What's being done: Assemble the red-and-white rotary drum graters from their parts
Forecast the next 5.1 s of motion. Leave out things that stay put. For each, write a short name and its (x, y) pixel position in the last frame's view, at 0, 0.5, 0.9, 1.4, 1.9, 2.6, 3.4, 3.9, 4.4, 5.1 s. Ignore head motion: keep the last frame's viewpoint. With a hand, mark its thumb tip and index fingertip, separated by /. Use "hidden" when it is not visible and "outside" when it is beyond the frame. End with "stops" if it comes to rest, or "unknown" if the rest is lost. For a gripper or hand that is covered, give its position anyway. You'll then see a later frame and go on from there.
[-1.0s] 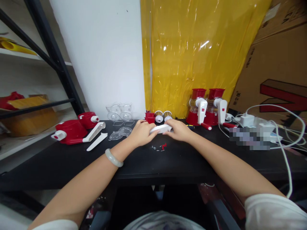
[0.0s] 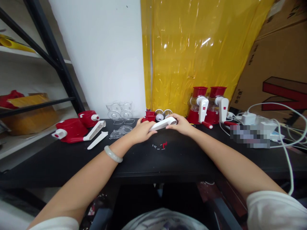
white crank handle with red grip: (161, 124) (160, 120) (160, 122) (160, 123) (159, 127) (159, 127) (159, 127) (158, 127) (158, 127) (154, 121)
left hand: (157, 132)/(157, 128) (157, 129)/(158, 126) (160, 131)/(157, 129) (157, 128)/(154, 126) (153, 133)/(156, 129) (153, 133)/(156, 128) (153, 133)/(156, 129) (153, 133)/(156, 128) (153, 133)/(156, 129) (155, 126)/(154, 128)
right hand: (165, 128)/(167, 120) (165, 125)/(168, 114) (162, 129)/(165, 119) (160, 144)/(162, 142) (161, 146)/(162, 145) (163, 143)/(163, 141) (165, 144)/(165, 140) (166, 142)/(164, 141) (163, 144)/(164, 142) (161, 130)/(159, 129)

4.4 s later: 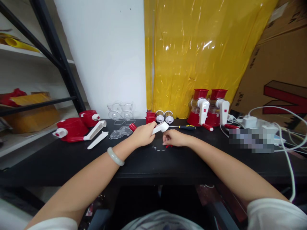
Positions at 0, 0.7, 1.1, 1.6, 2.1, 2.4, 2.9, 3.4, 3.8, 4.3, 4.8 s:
white crank handle with red grip: (159, 128) (154, 122) (155, 122) (156, 124) (156, 125) (157, 124) (148, 120) (144, 117) stops
black and yellow screwdriver: (181, 127) (181, 127) (181, 127) (181, 127) (181, 127) (181, 127) (178, 126) (181, 123) (179, 114) stops
left hand: (153, 134)/(156, 130) (155, 127)/(154, 129) (158, 130)/(157, 130) (162, 131)/(159, 131) (161, 131)/(157, 134) (160, 130)/(157, 133) (153, 128)/(149, 131) (150, 125)/(147, 125) stops
right hand: (163, 145)/(164, 143) (161, 131)/(160, 130) (162, 129)/(162, 128) (161, 129)/(164, 130) (161, 130)/(165, 132) (162, 128)/(164, 129) (181, 128)/(181, 125) (186, 124)/(185, 122) (185, 116)/(182, 113) (183, 116)/(179, 114) (183, 117)/(179, 115)

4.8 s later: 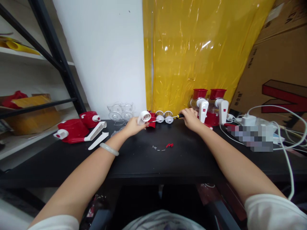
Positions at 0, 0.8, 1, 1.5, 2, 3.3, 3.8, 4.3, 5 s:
left hand: (148, 125)/(146, 125) (148, 125)/(147, 125) (148, 125)/(147, 125) (149, 126)/(147, 125) (149, 126)/(147, 125) (145, 121)/(142, 118) stops

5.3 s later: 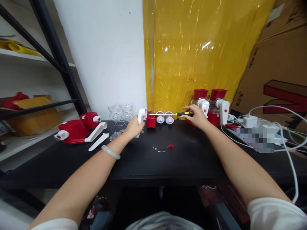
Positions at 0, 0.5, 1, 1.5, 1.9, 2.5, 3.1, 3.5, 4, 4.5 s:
left hand: (143, 123)/(142, 120) (144, 124)/(143, 121) (144, 124)/(143, 121) (145, 125)/(143, 121) (147, 127)/(146, 122) stops
right hand: (181, 115)/(182, 109) (189, 105)/(188, 108) (189, 106)/(191, 106) (190, 110)/(191, 106) (194, 105)/(192, 110) (194, 110)/(194, 113) (193, 114)/(193, 112) (191, 110)/(193, 115) (193, 113)/(192, 112) (191, 110)/(193, 115)

